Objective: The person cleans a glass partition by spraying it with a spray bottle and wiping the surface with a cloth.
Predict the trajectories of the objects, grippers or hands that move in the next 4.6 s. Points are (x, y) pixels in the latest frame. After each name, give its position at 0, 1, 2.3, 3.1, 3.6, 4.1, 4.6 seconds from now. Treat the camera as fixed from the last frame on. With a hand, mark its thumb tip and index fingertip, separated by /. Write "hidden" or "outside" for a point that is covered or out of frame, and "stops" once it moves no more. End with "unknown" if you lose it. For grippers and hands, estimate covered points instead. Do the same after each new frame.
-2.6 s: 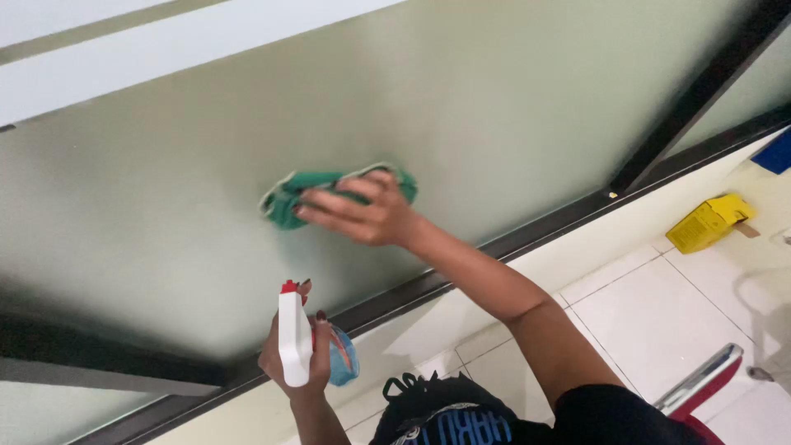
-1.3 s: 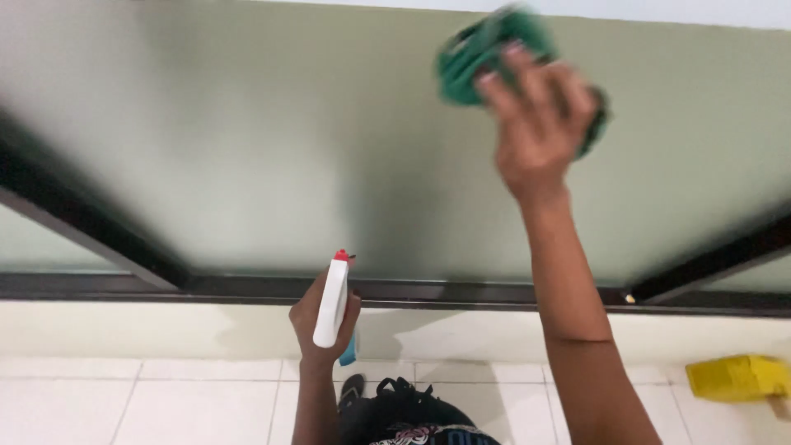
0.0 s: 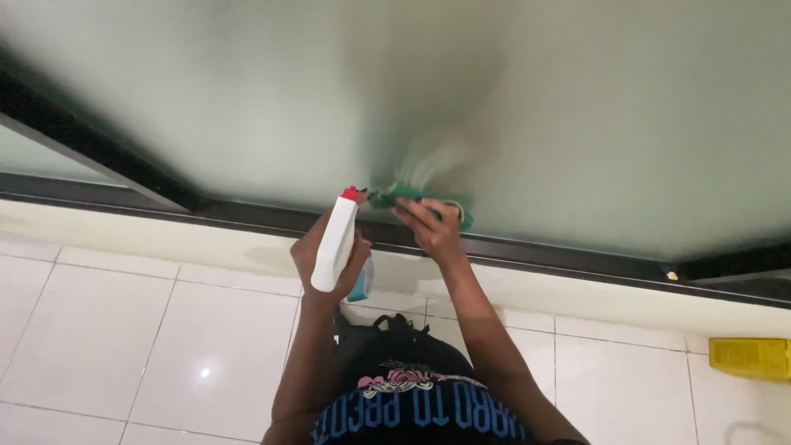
spray bottle with white head and red nozzle: (341, 251) (362, 249) (344, 256) (347, 258) (332, 256) (343, 252) (354, 253)
green cleaning cloth: (418, 204) (432, 199) (416, 218) (460, 116) (493, 147) (524, 159) (529, 174)
left hand: (364, 236)/(355, 199) (380, 234)/(373, 199) (361, 238)/(353, 201) (367, 238)/(358, 203) (351, 236)/(337, 200) (363, 237)/(358, 201) (375, 236)/(371, 204)
right hand: (410, 211)/(395, 210) (422, 209)/(408, 204) (412, 226)/(399, 217) (457, 145)/(451, 135) (496, 162)/(488, 156) (521, 176)/(517, 165) (519, 188)/(522, 179)

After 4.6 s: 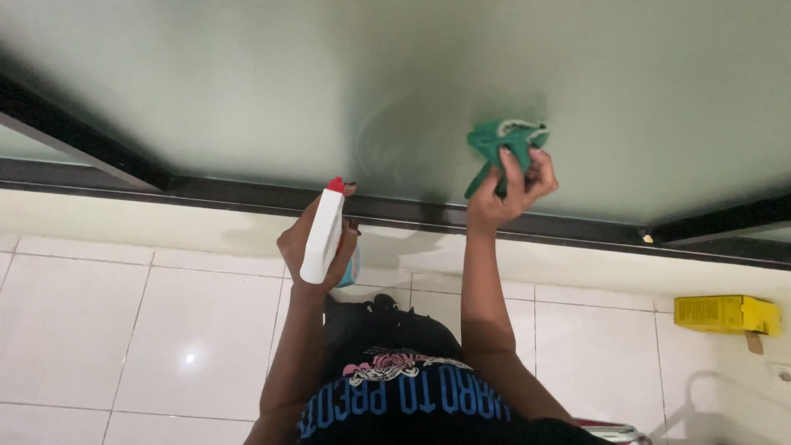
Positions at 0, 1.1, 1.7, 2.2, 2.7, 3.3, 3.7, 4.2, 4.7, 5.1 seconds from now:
spray bottle with white head and red nozzle: (328, 242) (317, 245) (305, 243) (303, 241) (305, 244) (303, 247) (305, 243) (319, 246) (315, 250) (312, 247)
green cleaning cloth: (506, 148) (400, 161) (393, 189) (382, 185) (393, 194) (449, 200) (404, 193) (393, 189) (394, 179) (383, 105)
left hand: (349, 222)/(342, 190) (336, 227)/(325, 192) (324, 225)/(302, 185) (324, 222)/(309, 183) (326, 225)/(308, 187) (326, 229)/(313, 192) (325, 226)/(312, 188) (341, 228)/(329, 192) (334, 233)/(320, 196) (331, 225)/(321, 192)
right hand: (496, 164)/(499, 154) (406, 173)/(386, 170) (390, 200)/(369, 195) (380, 196)/(360, 192) (393, 205)/(374, 199) (450, 205)/(436, 201) (409, 203)/(389, 198) (393, 201)/(377, 195) (398, 188)/(375, 184) (384, 126)/(377, 125)

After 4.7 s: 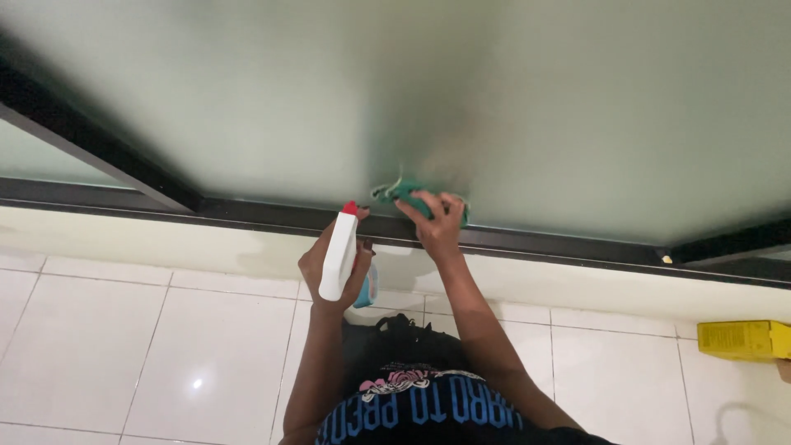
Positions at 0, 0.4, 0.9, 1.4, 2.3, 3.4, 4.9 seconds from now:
spray bottle with white head and red nozzle: (345, 261) (343, 257) (344, 252) (341, 249) (339, 251) (350, 251) (319, 258)
green cleaning cloth: (418, 199) (414, 129) (419, 111) (461, 133) (441, 183) (524, 172) (448, 179)
left hand: (363, 245)/(354, 210) (361, 238)/(355, 207) (361, 235)/(351, 202) (360, 232)/(351, 198) (357, 235)/(350, 201) (372, 239)/(367, 202) (335, 237)/(326, 207)
right hand: (421, 208)/(400, 203) (414, 149)/(408, 148) (431, 139)/(413, 123) (464, 154)/(454, 143) (450, 201)/(433, 190) (519, 185)/(517, 173) (459, 193)/(442, 186)

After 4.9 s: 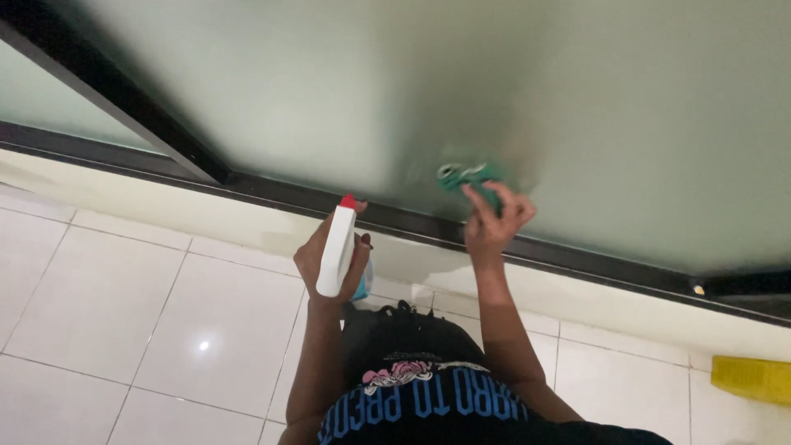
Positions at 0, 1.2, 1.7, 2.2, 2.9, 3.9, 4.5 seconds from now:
spray bottle with white head and red nozzle: (342, 256) (363, 247) (376, 251) (353, 244) (358, 248) (352, 253) (358, 256)
green cleaning cloth: (472, 183) (496, 130) (658, 18) (556, 148) (436, 189) (445, 159) (417, 204)
left hand: (359, 235)/(355, 204) (385, 231)/(379, 197) (396, 234)/(392, 200) (372, 227)/(367, 192) (379, 232)/(377, 197) (373, 237)/(370, 203) (379, 241)/(377, 208)
right hand: (482, 198)/(466, 190) (488, 159)/(477, 141) (648, 32)/outside (546, 176)/(536, 150) (439, 204)/(419, 193) (451, 183)/(436, 166) (424, 216)/(403, 205)

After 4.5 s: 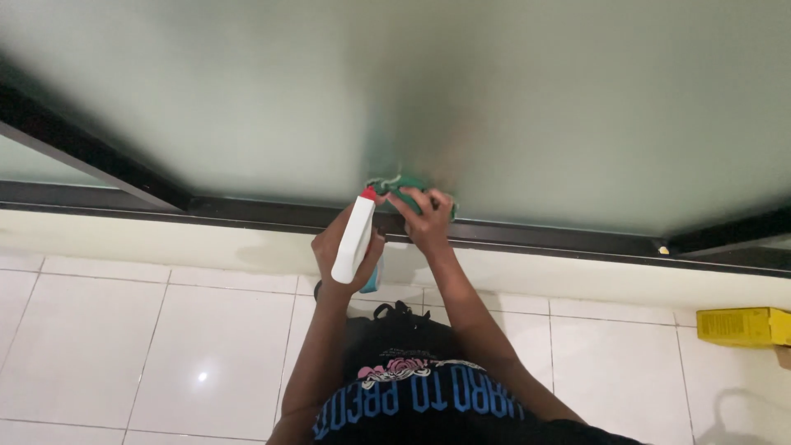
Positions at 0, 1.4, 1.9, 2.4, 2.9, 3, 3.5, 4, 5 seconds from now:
spray bottle with white head and red nozzle: (357, 247) (362, 229) (486, 127) (493, 73) (430, 119) (431, 124) (436, 123) (421, 111) (408, 133)
green cleaning cloth: (408, 194) (480, 159) (516, 148) (546, 110) outside outside outside outside outside
left hand: (376, 231)/(371, 198) (380, 213)/(378, 180) (528, 147)/(550, 33) (543, 53)/outside (458, 106)/(458, 59) (459, 117)/(462, 64) (464, 120)/(469, 59) (445, 107)/(450, 47) (432, 125)/(422, 62)
right hand: (416, 205)/(394, 196) (474, 172)/(482, 155) (486, 165)/(511, 152) (532, 126)/(556, 101) outside outside outside outside outside

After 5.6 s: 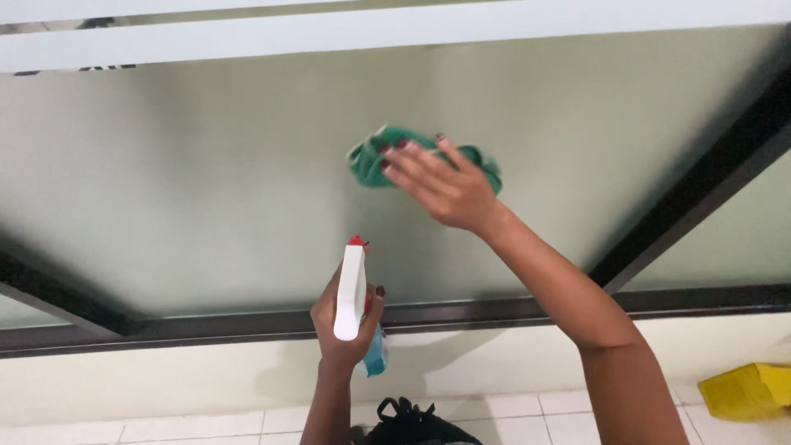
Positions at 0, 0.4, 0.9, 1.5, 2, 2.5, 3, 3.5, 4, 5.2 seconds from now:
spray bottle with white head and red nozzle: (357, 307) (361, 307) (360, 308) (361, 305) (371, 297) (369, 294) (368, 296) (370, 298) (366, 297) (352, 293)
green cleaning cloth: (418, 161) (361, 142) (340, 148) (395, 168) (461, 197) (452, 245) (447, 262) (453, 269) (441, 265) (613, 21)
left hand: (378, 291)/(360, 248) (378, 292)/(357, 251) (376, 296)/(355, 259) (378, 294)/(365, 253) (389, 289)/(382, 246) (391, 286)/(380, 247) (398, 286)/(378, 253) (393, 286)/(381, 252) (390, 283)/(377, 252) (369, 282)/(355, 247)
right hand: (414, 169)/(389, 157) (352, 167)/(324, 148) (334, 175)/(306, 159) (392, 176)/(369, 164) (459, 204)/(443, 196) (441, 255)/(429, 251) (444, 266)/(432, 265) (449, 278)/(435, 273) (440, 275)/(420, 269) (556, 7)/outside

